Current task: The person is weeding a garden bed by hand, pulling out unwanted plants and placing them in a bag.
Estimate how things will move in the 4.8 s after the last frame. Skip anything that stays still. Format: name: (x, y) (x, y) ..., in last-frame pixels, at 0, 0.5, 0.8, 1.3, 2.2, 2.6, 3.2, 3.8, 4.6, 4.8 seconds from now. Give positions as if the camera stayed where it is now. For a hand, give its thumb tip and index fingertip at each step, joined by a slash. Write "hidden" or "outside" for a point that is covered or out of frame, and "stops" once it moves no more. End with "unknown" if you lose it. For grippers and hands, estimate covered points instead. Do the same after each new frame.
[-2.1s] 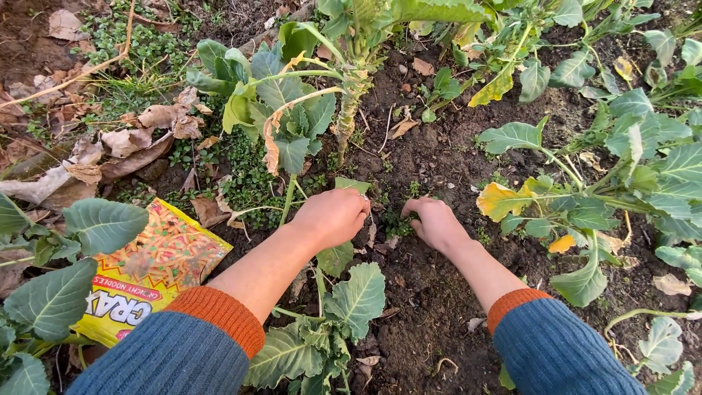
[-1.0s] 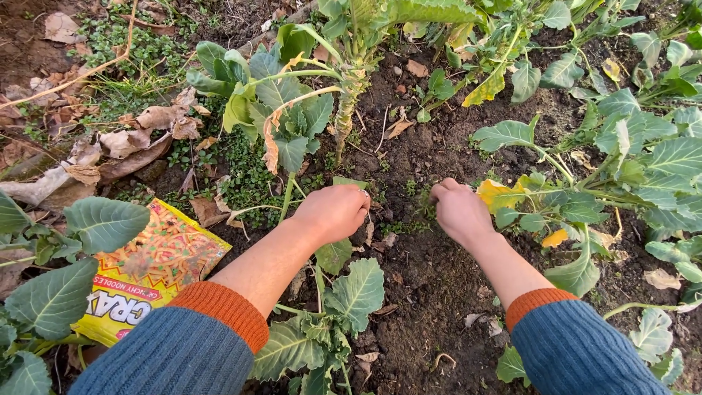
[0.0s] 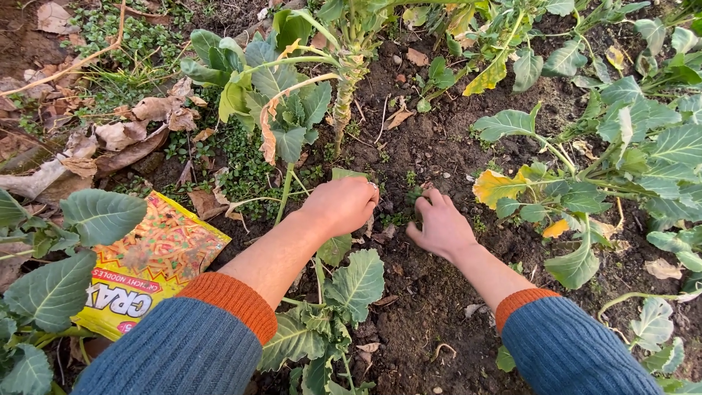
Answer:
bunch of small green weeds: (415, 201) (410, 211) (404, 209) (402, 216) (418, 225) (426, 178) (412, 183) (371, 168) (417, 172) (403, 241)
left hand: (372, 202)/(363, 215) (369, 207)/(360, 219) (370, 207)/(362, 218) (370, 208)/(361, 218) (368, 202)/(360, 216) (339, 198)/(334, 203) (328, 216)/(329, 198) (326, 225)/(312, 225) stops
right hand: (413, 225)/(416, 214) (410, 228)/(409, 214) (416, 219)/(399, 217) (408, 227)/(402, 217) (413, 233)/(408, 221) (425, 192)/(429, 180) (410, 196)/(408, 184) (365, 181)/(367, 164) (407, 165)/(405, 164) (414, 245)/(407, 239)

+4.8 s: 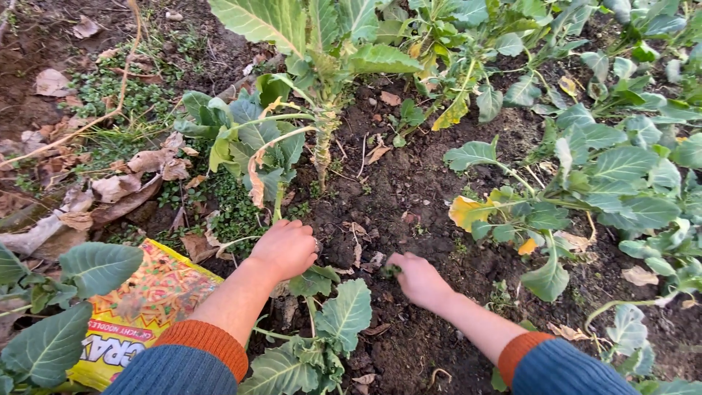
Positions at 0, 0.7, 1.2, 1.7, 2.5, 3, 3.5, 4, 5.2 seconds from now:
bunch of small green weeds: (389, 270) (457, 244) (484, 242) (512, 241) (492, 209) (491, 208) (500, 214) (522, 197) (489, 176)
leafy collard plant with yellow leaves: (548, 192) (548, 192) (548, 192) (523, 169) (431, 171) (427, 171) (427, 172) (429, 170) (415, 174)
left hand: (316, 257)/(303, 258) (316, 253)/(306, 257) (428, 218)/(426, 228) (514, 223)/(518, 208) (471, 239)/(468, 209) (467, 238)/(465, 211) (466, 239)/(464, 210) (465, 240)/(464, 211) (455, 244)/(461, 208)
right hand: (400, 273)/(393, 268) (461, 255)/(459, 243) (492, 254)/(513, 252) (510, 246)/(514, 239) (487, 223)/(493, 211) (490, 223)/(495, 212) (499, 223)/(502, 214) (508, 203)/(521, 197) (494, 183)/(500, 173)

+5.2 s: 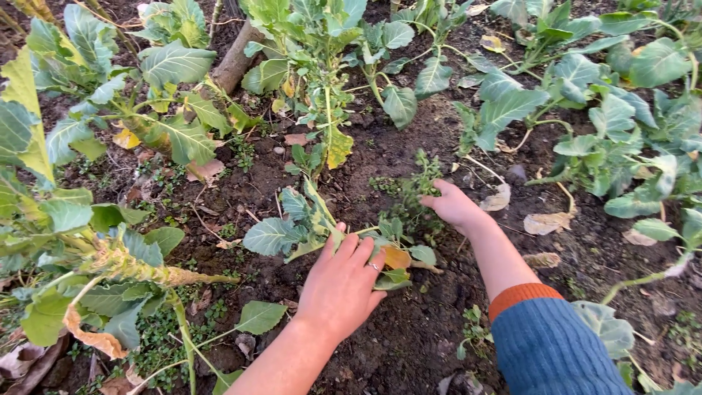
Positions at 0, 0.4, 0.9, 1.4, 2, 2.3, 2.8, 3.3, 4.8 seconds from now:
bunch of small green weeds: (417, 189) (388, 183) (380, 195) (382, 189) (459, 168) (461, 171) (418, 202) (493, 147) outside
leafy collard plant with yellow leaves: (320, 228) (316, 231) (316, 232) (316, 231) (322, 224) (322, 228) (317, 229) (409, 207) (402, 239)
left hand: (386, 297)/(382, 250) (380, 299)/(377, 257) (380, 299)/(378, 256) (381, 299)/(377, 256) (382, 296)/(381, 251) (383, 301)/(383, 257) (360, 283)/(377, 256) (372, 292)/(429, 276) outside
right hand: (421, 198)/(432, 179) (381, 198)/(388, 173) (403, 198)/(386, 184) (396, 198)/(396, 184) (466, 178)/(480, 165) (446, 195)/(474, 174) (429, 215)/(430, 201) (486, 147)/(494, 146) outside/(44, 394)

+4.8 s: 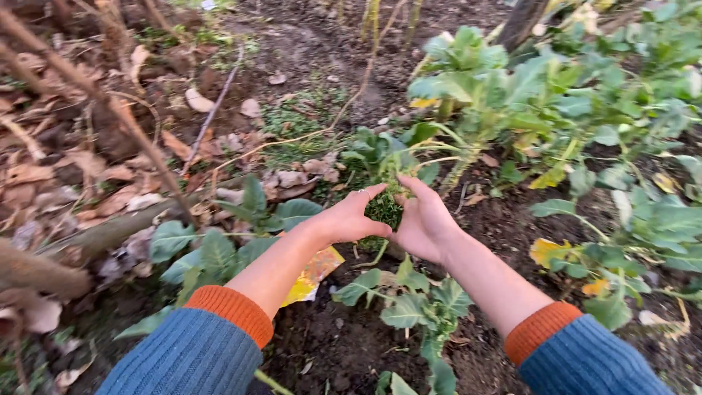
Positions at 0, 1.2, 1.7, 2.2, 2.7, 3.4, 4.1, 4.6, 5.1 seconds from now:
clump of weeds with a dry leaf: hidden hidden hidden (362, 193) (362, 193) (362, 193) (352, 194) (350, 207) (350, 210)
left hand: (395, 229)/(383, 187) outside (336, 237)/(328, 235) (372, 237)/(364, 238) (370, 271)/(369, 275) (339, 211)/(341, 214) stops
right hand: (398, 183)/(388, 193) (174, 288)/(172, 300) (380, 218)/(380, 212) (435, 232)/(437, 240) (396, 229)/(388, 229) (366, 246)/(370, 225) (375, 219)/(368, 214) (365, 242)/(365, 229) (372, 235)/(367, 229)

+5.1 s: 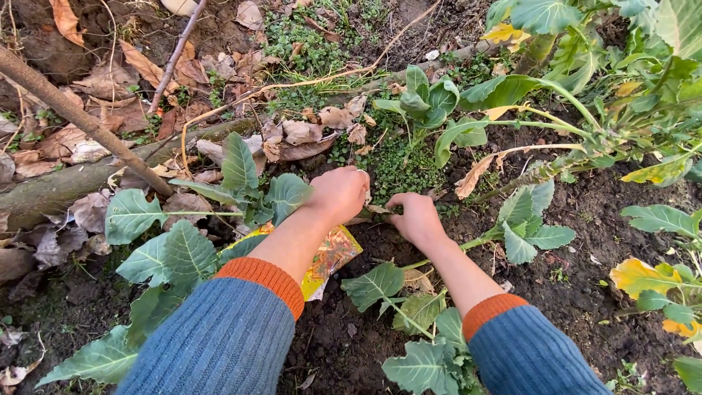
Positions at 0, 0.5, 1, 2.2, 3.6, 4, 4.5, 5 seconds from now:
yellow Crax snack packet: (318, 256) (318, 256) (318, 256) (298, 268) (292, 271) (292, 266) (317, 301) (317, 301)
clump of weeds with a dry leaf: (382, 211) (408, 169) (378, 209) (368, 201) (319, 196) (315, 187) (316, 161) (309, 143)
left hand: (361, 187)/(361, 194) (354, 219)/(360, 223) (349, 235)/(355, 230) (317, 235)/(310, 228) (309, 237)/(298, 226) (300, 229)/(297, 204) (275, 155)/(276, 158) (276, 165)/(274, 157)
right hand: (394, 217)/(388, 208) (414, 184)/(416, 176) (382, 233)/(386, 213) (372, 214)/(366, 208) (318, 215)/(315, 192) (320, 208)/(317, 195) (317, 189)/(310, 177) (308, 182)/(306, 161)

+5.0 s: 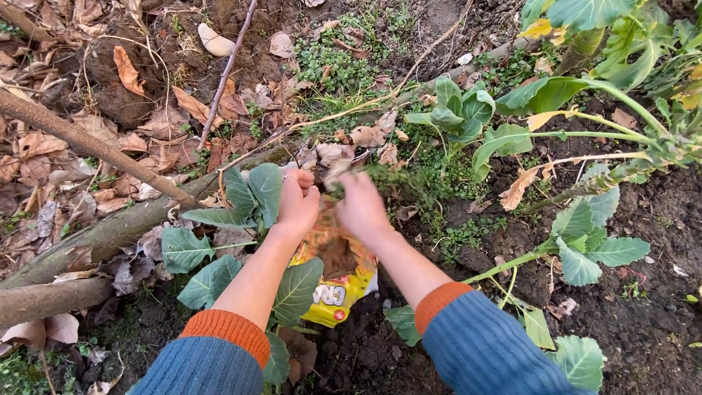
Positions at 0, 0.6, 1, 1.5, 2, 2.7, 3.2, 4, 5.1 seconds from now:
clump of weeds with a dry leaf: (340, 178) (320, 192) (314, 194) (336, 209) (441, 209) (433, 220) (468, 195) (432, 219) (438, 181)
left hand: (314, 189)/(311, 181) (321, 240)/(320, 229) (324, 262)/(318, 240) (327, 258)/(319, 267) (363, 226)/(357, 236) (383, 222)/(375, 235) (385, 224)/(376, 238) (384, 226)/(376, 238) (386, 199)/(391, 199)
right hand: (345, 205)/(342, 184) (330, 209)/(329, 193) (321, 225)/(319, 206) (341, 228)/(346, 221) (451, 235)/(443, 221) (456, 235)/(447, 224) (478, 223)/(472, 203) (451, 245)/(444, 226) (455, 168)/(459, 163)

